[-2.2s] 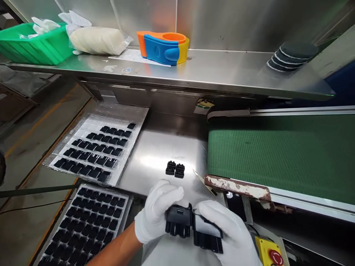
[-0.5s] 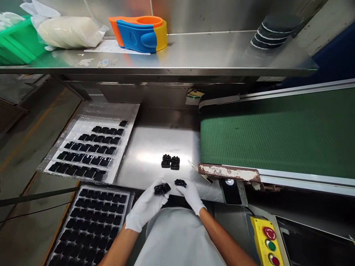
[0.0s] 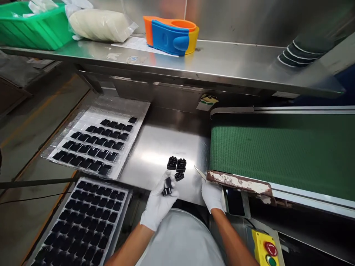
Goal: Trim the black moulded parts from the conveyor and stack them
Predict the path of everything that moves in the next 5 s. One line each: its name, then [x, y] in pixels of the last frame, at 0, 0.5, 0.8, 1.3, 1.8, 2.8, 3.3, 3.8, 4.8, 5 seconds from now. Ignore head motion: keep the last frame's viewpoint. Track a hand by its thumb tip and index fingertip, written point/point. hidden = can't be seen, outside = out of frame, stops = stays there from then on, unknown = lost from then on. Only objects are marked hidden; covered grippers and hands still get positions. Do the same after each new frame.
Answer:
black moulded plastic part: [168, 187] [178, 202] [184, 210] [188, 202] [165, 177] hidden hidden hidden hidden [172, 170]
black moulded plastic part: hidden hidden hidden hidden hidden hidden hidden hidden [323, 196] [232, 198]
black moulded plastic part: hidden hidden hidden hidden hidden hidden hidden hidden outside [330, 229]
trimming knife with pale handle: [202, 175] [204, 197] [202, 211] [202, 205] [199, 176] hidden hidden hidden hidden hidden
left hand: [168, 182]/[169, 175] [194, 229]/[192, 198] [200, 240]/[199, 208] [208, 228]/[201, 201] [164, 175]/[167, 178] unknown
right hand: [204, 180]/[205, 183] [206, 206]/[195, 192] [225, 219]/[202, 205] [214, 208]/[199, 193] [202, 182]/[199, 176] unknown

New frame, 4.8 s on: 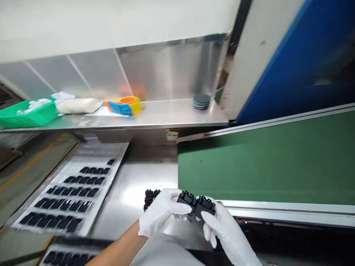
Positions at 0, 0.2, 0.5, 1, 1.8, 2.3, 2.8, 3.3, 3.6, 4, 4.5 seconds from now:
black moulded plastic part: [187, 202] [138, 219] [87, 240] [100, 238] [110, 239] [113, 231] [115, 229] [99, 258] [102, 260] [105, 259] [124, 233]
black moulded plastic part: [206, 208] [136, 220] [73, 229] [97, 243] [106, 240] [145, 225] [141, 220] stops
trimming knife with pale handle: hidden hidden [162, 209] [162, 209] [162, 209] [162, 209] [145, 222] [96, 258] [97, 264] [106, 262] [158, 224]
left hand: [194, 211]/[192, 206] [155, 224]/[157, 209] [123, 242]/[116, 228] [121, 244]/[123, 238] [126, 236]/[127, 226] [121, 234]/[123, 230] [123, 228]/[132, 213] outside/[128, 254] outside/[130, 255] outside/[133, 253] [134, 226]/[136, 228]
right hand: [200, 210]/[195, 201] [159, 231]/[158, 217] [131, 247]/[125, 229] [134, 255]/[135, 236] [148, 242]/[144, 227] [152, 225]/[155, 222] unknown

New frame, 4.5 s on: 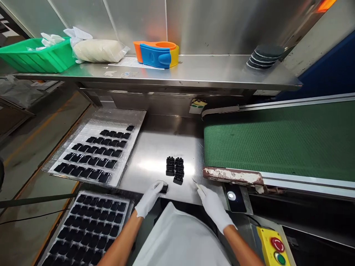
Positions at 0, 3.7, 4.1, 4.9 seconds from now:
left hand: [167, 184]/[168, 185] outside outside outside

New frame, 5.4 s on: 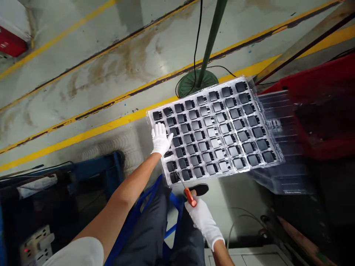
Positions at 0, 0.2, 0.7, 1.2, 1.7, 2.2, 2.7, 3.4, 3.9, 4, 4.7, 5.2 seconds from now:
orange air blow gun with metal nozzle: [190, 197] [190, 202] [192, 200] [188, 206] [190, 169] [180, 131] [190, 162] [208, 191] [193, 122] [194, 127] [229, 202] [206, 116]
left hand: [171, 134]/[163, 124] [170, 138]/[164, 129] [172, 160]/[172, 154] [175, 163]/[170, 151] [169, 124]/[168, 116] [168, 114]/[173, 108] [180, 128]/[173, 118] [188, 151]/[181, 139] [181, 110]/[182, 104] [183, 115]/[183, 108] [202, 163]/[194, 148] [190, 103]/[189, 98]
right hand: [186, 204]/[185, 201] [187, 208]/[185, 206] [188, 204]/[188, 199] [187, 212]/[185, 212] [187, 176]/[185, 177] [178, 139]/[180, 138] [188, 170]/[187, 169] [206, 199]/[203, 199] [191, 131]/[191, 132] [193, 136]/[193, 137] [227, 213]/[228, 216] [204, 127]/[204, 125]

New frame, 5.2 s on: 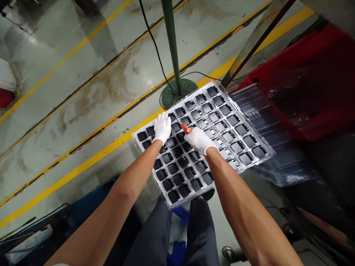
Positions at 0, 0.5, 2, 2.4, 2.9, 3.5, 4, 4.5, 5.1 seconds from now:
orange air blow gun with metal nozzle: [186, 129] [213, 173] [216, 172] [191, 134] [240, 211] [198, 124] [228, 162] [248, 201] [238, 149]
left hand: [168, 119]/[167, 114] [186, 139]/[181, 129] [187, 140]/[180, 132] [175, 123]/[171, 116] [206, 168]/[195, 156] [183, 116]/[181, 109] [197, 131]/[189, 121] [209, 151]/[199, 140] [204, 133]/[197, 122]
right hand: [186, 140]/[187, 137] [212, 183]/[212, 184] [216, 181]/[215, 182] [196, 147]/[195, 145] [243, 221]/[242, 224] [199, 134]/[199, 132] [228, 168]/[227, 169] [251, 209]/[249, 212] [237, 160]/[236, 163]

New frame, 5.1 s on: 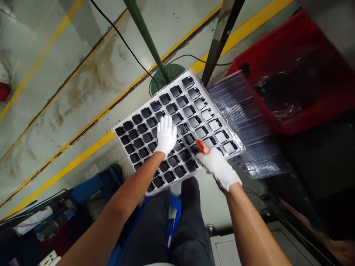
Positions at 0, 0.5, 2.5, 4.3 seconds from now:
orange air blow gun with metal nozzle: [202, 146] hidden hidden [214, 96]
left hand: [175, 128]/[170, 117] [171, 109]/[166, 98] [182, 100]/[178, 90] [194, 92]/[190, 82]

